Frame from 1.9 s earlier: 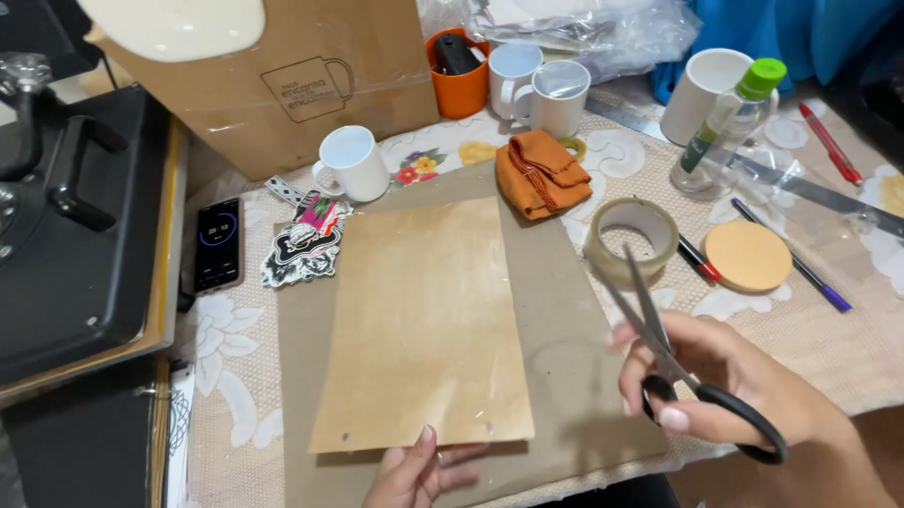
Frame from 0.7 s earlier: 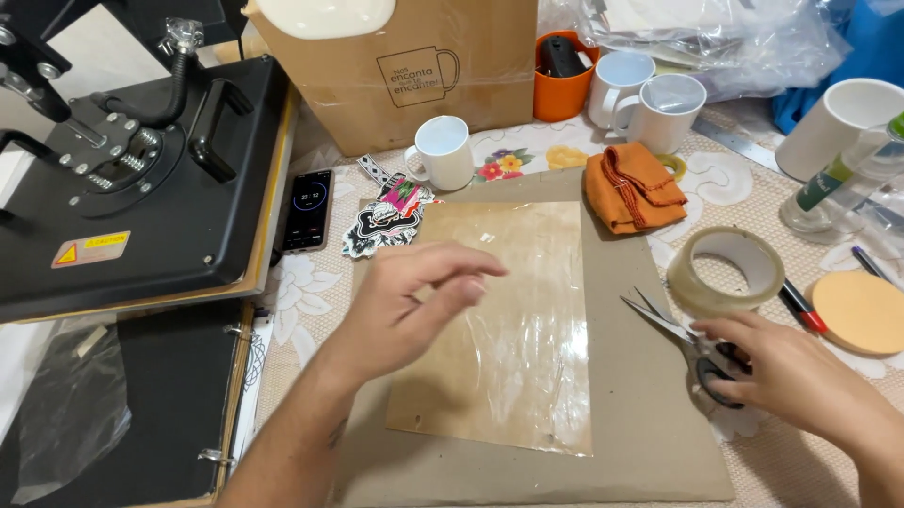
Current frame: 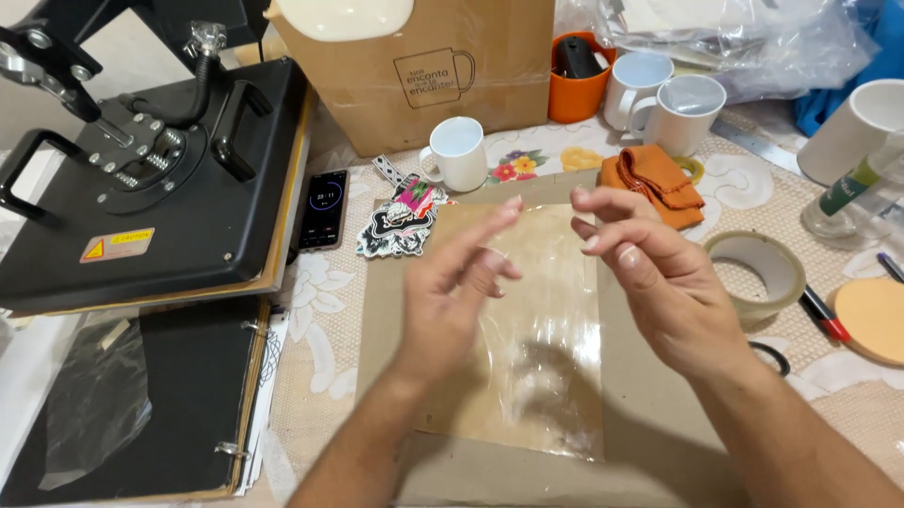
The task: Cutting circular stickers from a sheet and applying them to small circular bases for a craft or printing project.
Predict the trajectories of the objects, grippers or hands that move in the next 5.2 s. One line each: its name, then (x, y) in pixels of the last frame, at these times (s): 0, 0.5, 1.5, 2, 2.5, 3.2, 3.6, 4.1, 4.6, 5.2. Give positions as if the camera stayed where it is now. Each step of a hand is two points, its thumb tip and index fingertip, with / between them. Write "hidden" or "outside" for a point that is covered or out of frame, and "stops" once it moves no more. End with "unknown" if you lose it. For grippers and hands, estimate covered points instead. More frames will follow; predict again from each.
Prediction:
glossy brown paper sheet: (517, 330) (517, 330) (517, 330) (517, 330) (517, 330) (511, 323) (509, 324) (500, 311) (459, 122) (465, 162)
black-handled scissors: (763, 356) (763, 356) (763, 356) (763, 356) (763, 356) (763, 356) (763, 356) (717, 361) (758, 325) (739, 140)
left hand: (497, 255)/(513, 216) (536, 299)/(552, 335) (589, 363)/(576, 282) (536, 384)/(505, 285) (536, 389)/(500, 249) (519, 263)/(535, 212) (510, 258)/(518, 209) (471, 210)/(474, 202) (341, 253)/(320, 245) (490, 411)/(490, 369)
right hand: (621, 254)/(590, 253) (586, 248)/(572, 226) (576, 322)/(574, 306) (587, 406)/(552, 328) (581, 392)/(541, 302) outside/(743, 453) (787, 404)/(751, 359) (747, 400)/(719, 348) (694, 331)/(693, 295) (637, 156)/(709, 149)

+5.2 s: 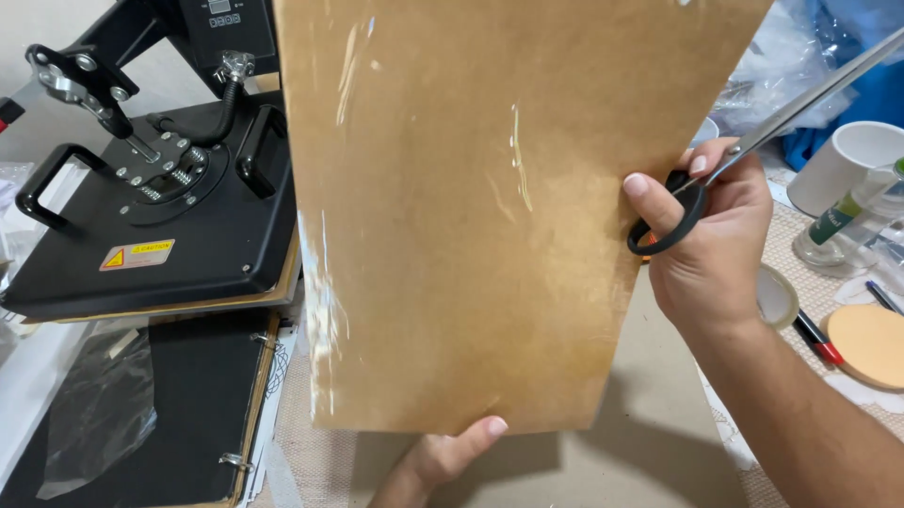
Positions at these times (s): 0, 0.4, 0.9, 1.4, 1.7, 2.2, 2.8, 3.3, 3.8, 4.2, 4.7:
glossy brown paper sheet: (480, 183) (465, 202) (356, 207) (391, 232) (392, 242) (400, 242) (403, 239) (400, 235) stops
black-handled scissors: (720, 167) (709, 152) (590, 349) (567, 339) (566, 329) (569, 329) stops
left hand: (495, 424)/(494, 383) (529, 390)/(543, 429) (500, 342)/(531, 368) (512, 351)/(538, 379) (510, 352)/(538, 382) (517, 353)/(541, 381) stops
right hand: (636, 182)/(700, 177) (640, 165)/(701, 157) (577, 405)/(591, 388) (558, 414)/(580, 406) (563, 409)/(583, 402) (564, 408)/(583, 403) (562, 409)/(584, 404) (561, 408)/(583, 404) (563, 412)/(586, 408) (560, 412)/(589, 410) (559, 406)/(590, 410)

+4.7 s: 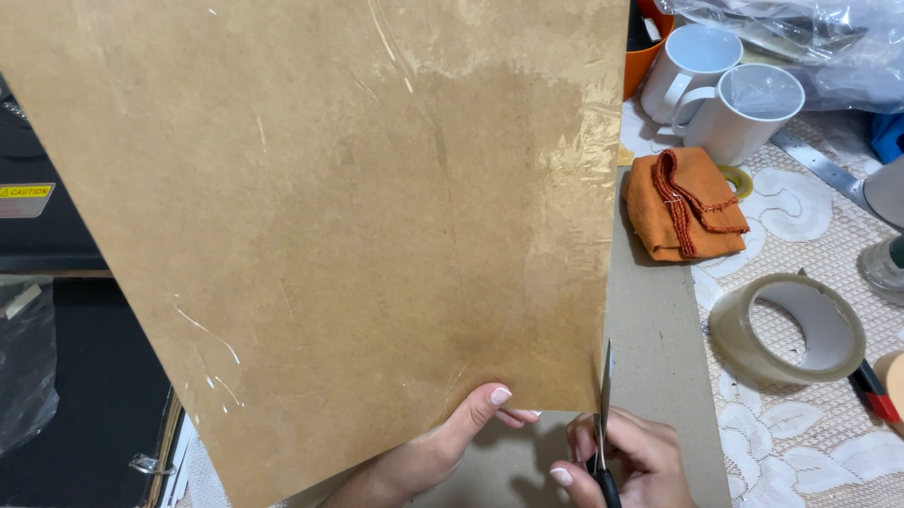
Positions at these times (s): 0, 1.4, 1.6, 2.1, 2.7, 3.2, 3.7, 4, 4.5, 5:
glossy brown paper sheet: (360, 198) (354, 193) (357, 195) (416, 205) (419, 206) (414, 205) (442, 212) (443, 211) (442, 217) (435, 217)
black-handled scissors: (602, 429) (599, 423) (600, 425) (618, 437) (627, 428) (623, 428) (630, 432) (635, 429) (640, 430) (644, 428)
left hand: (503, 389)/(529, 425) (501, 386)/(527, 420) (503, 388)/(529, 424) (520, 402)/(543, 430) (528, 414)/(550, 446) (528, 412)/(549, 444) (533, 420)/(553, 455) (534, 426)/(554, 470) (542, 430)/(560, 458) (538, 434)/(546, 475)
right hand: (549, 460)/(588, 465) (544, 449)/(585, 460) (544, 451)/(585, 463) (567, 452)/(596, 457) (583, 444)/(587, 431) (583, 440)/(588, 434) (584, 442)/(592, 427) (582, 463)/(596, 412) (581, 451)/(597, 423) (575, 448)/(601, 424)

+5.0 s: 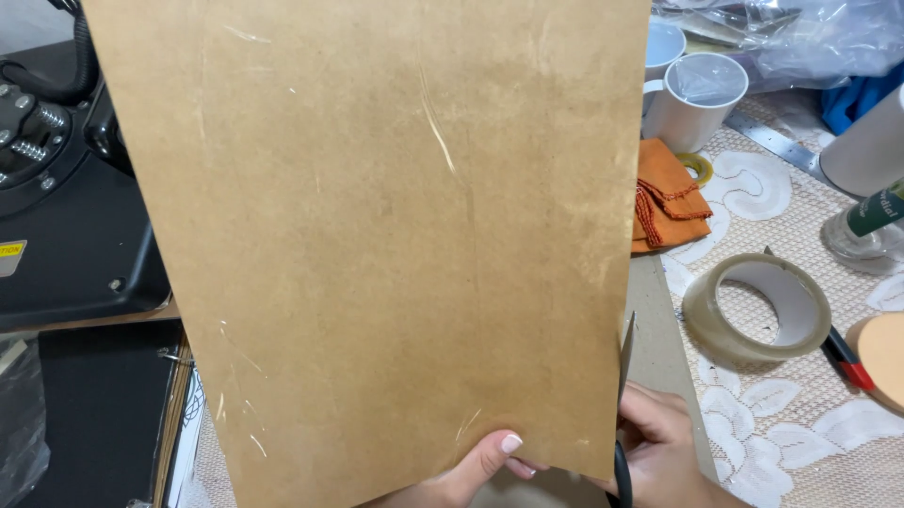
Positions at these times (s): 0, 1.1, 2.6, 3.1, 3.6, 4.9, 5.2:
glossy brown paper sheet: (398, 233) (418, 225) (479, 237) (478, 316) (476, 417) stops
black-handled scissors: (620, 421) (632, 417) (669, 357) (687, 340) (602, 369) (603, 351) (625, 323)
right hand: (554, 447)/(580, 421) (565, 437)/(590, 413) (612, 369)/(629, 381) (625, 337)/(643, 350) (619, 344)/(603, 337) (598, 372)/(603, 324) (638, 347)/(644, 346)

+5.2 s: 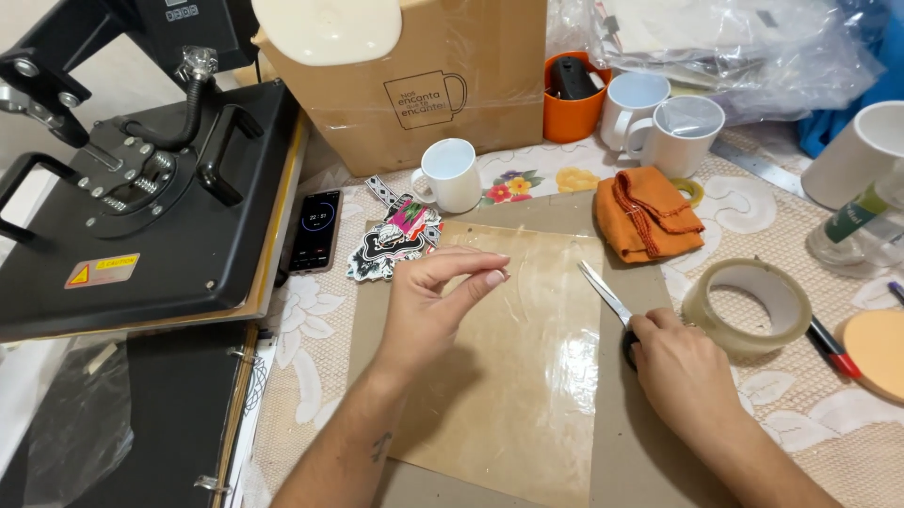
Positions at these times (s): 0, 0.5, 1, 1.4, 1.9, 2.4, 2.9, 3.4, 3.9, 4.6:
black-handled scissors: (624, 316) (611, 327) (583, 349) stops
left hand: (501, 277)/(507, 262) (536, 295)/(507, 281) (539, 307)/(553, 287) (524, 270)/(535, 241) (537, 312)/(530, 250) (538, 320)/(525, 258) (564, 343)/(562, 325) (552, 292)/(554, 282) (530, 271)/(535, 267) (550, 290)/(575, 280)
right hand: (641, 345)/(648, 345) (535, 311)/(540, 283) (550, 313)/(534, 313) (565, 279)/(547, 254) (567, 288)/(564, 267) (639, 281)/(627, 277) (576, 333)/(599, 295) (570, 296)/(579, 274) (553, 296)/(559, 276) (571, 285)/(550, 270)

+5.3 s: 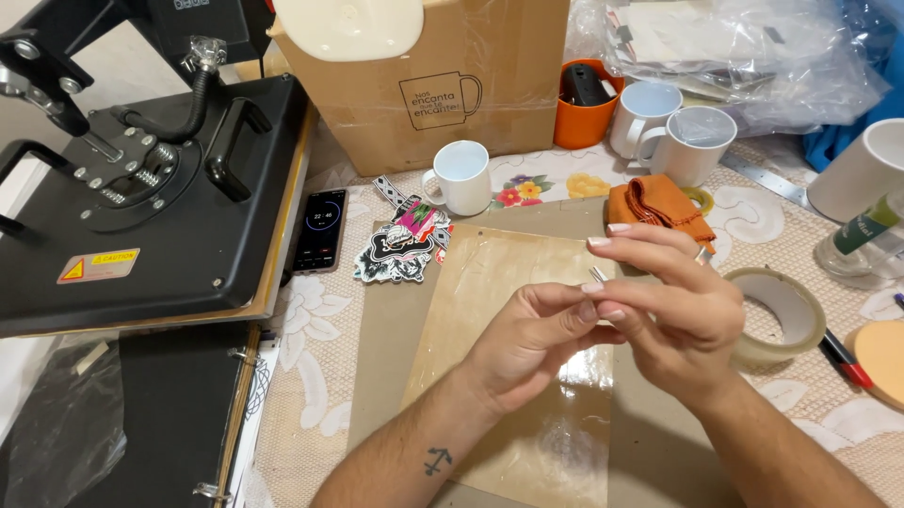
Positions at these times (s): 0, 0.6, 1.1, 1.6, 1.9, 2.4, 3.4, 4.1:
glossy brown paper sheet: (525, 395) (525, 395) (525, 395) (513, 367) (528, 370) (473, 361) (535, 417) (539, 405)
black-handled scissors: (600, 278) (600, 278) (600, 278) (600, 278) (650, 330) (632, 314) (599, 287) (572, 283)
left hand: (592, 310)/(605, 305) (562, 289)/(574, 230) (531, 250)/(531, 227) (527, 280)/(532, 236) (516, 244)/(516, 239) (345, 296)/(352, 275) (412, 386)/(399, 356) (440, 193)/(425, 173)
right hand: (606, 305)/(593, 290) (698, 268)/(696, 264) unknown

